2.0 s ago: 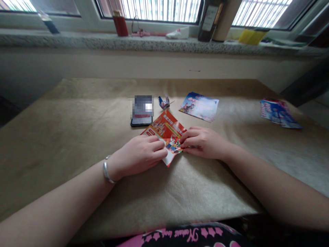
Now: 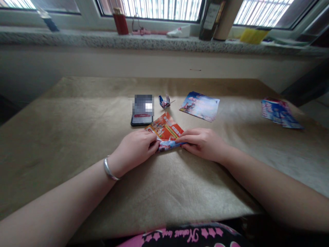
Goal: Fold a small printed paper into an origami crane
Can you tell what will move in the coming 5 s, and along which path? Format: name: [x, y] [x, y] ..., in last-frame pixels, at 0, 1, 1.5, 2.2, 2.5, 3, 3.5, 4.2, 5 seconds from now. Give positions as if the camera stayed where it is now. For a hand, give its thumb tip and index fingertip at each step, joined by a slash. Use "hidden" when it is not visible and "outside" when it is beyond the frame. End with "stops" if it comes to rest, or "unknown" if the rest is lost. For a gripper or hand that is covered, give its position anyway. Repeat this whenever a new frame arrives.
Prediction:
left hand: [159, 143]/[154, 147] [158, 141]/[152, 146] [157, 140]/[150, 143] [157, 140]/[151, 140] [159, 144]/[157, 144] [160, 146]/[162, 139] [160, 145]/[162, 139] [161, 146]/[165, 138] [166, 152]/[171, 139]

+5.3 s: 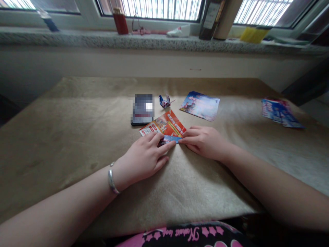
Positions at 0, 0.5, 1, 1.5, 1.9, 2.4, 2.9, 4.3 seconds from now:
right hand: [186, 143]/[180, 144] [186, 143]/[178, 144] [183, 145]/[177, 145] [186, 143]/[183, 144] [190, 142]/[187, 144] [196, 141]/[194, 144] [201, 141]/[198, 145] [198, 138]/[190, 133]

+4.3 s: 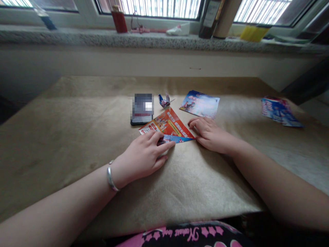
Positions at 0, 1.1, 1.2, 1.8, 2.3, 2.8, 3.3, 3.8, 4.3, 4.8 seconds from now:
left hand: [167, 157]/[174, 144] [169, 157]/[175, 145] [169, 156]/[174, 145] [169, 154]/[175, 144] [167, 148]/[169, 148] [164, 148]/[163, 149] [159, 148]/[161, 150] [158, 149]/[156, 153] [155, 150]/[154, 155] [156, 150]/[159, 153]
right hand: [198, 136]/[191, 131] [183, 145]/[177, 145] [183, 145]/[177, 146] [182, 145]/[179, 146] [183, 145]/[180, 147] [184, 146]/[180, 146] [185, 146]/[180, 146] [187, 146]/[181, 147] [188, 146]/[182, 148] [191, 146]/[183, 147]

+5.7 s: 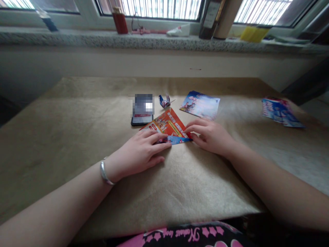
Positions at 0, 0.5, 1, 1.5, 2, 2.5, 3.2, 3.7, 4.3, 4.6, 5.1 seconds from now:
orange and blue printed paper: [168, 128] [177, 135] [179, 136] [181, 136] [178, 131] [176, 131] [182, 134] [181, 133] [182, 131] [182, 131] [186, 133]
left hand: [162, 157]/[171, 145] [161, 160]/[176, 153] [162, 155]/[173, 148] [163, 152]/[169, 141] [161, 146]/[167, 134] [163, 151]/[170, 143] [162, 149]/[169, 146] [163, 151]/[173, 148] [165, 154]/[175, 148] [165, 154]/[175, 148] [166, 156]/[176, 145]
right hand: [192, 136]/[185, 135] [192, 134]/[184, 119] [195, 127]/[187, 125] [199, 127]/[192, 121] [197, 127]/[190, 121] [193, 137]/[190, 137] [198, 146]/[197, 148] [192, 137]/[190, 137] [187, 134]/[186, 133] [187, 133]/[188, 132] [191, 134]/[196, 137]

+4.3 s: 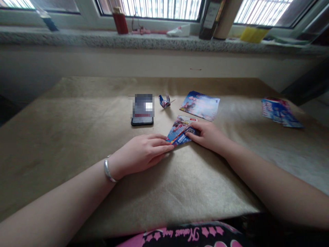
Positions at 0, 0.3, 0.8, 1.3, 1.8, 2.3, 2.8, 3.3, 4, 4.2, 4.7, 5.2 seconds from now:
orange and blue printed paper: [182, 131] [182, 131] [186, 133] [189, 133] [189, 132] stops
left hand: [165, 153]/[175, 148] [165, 154]/[175, 148] [166, 156]/[176, 145] [167, 160]/[175, 143] [167, 160]/[176, 144] [168, 160]/[177, 144] [168, 160]/[177, 143] [167, 156]/[175, 144] [167, 156]/[174, 144] [167, 155]/[174, 144] [168, 155]/[174, 144] [167, 152]/[172, 146]
right hand: [187, 134]/[186, 133] [187, 133]/[188, 132] [191, 134]/[196, 137] [194, 133]/[195, 134] [192, 134]/[193, 130] [185, 135]/[186, 133] [182, 137]/[184, 136] [179, 139]/[183, 138] [177, 138]/[182, 137] [177, 138]/[182, 137] [177, 139]/[176, 139] [178, 143]/[175, 145]

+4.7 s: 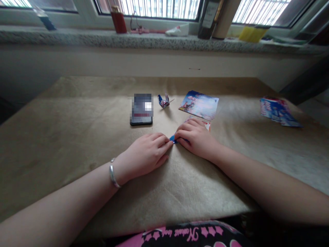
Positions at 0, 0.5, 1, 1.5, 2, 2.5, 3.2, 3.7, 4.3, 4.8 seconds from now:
left hand: [169, 155]/[174, 145] [167, 153]/[173, 147] [167, 153]/[172, 148] [163, 151]/[168, 150] [165, 153]/[172, 146] [168, 151]/[169, 149] [164, 152]/[171, 149] [166, 151]/[170, 149] [164, 150]/[169, 149] [167, 153]/[174, 147]
right hand: [177, 139]/[176, 139] [178, 144]/[176, 145] [179, 143]/[173, 145] [179, 144]/[174, 147] [179, 144]/[173, 146] [179, 144]/[173, 146] [179, 144]/[172, 146] [181, 144]/[175, 145] [184, 144]/[180, 148] [179, 144]/[176, 146]

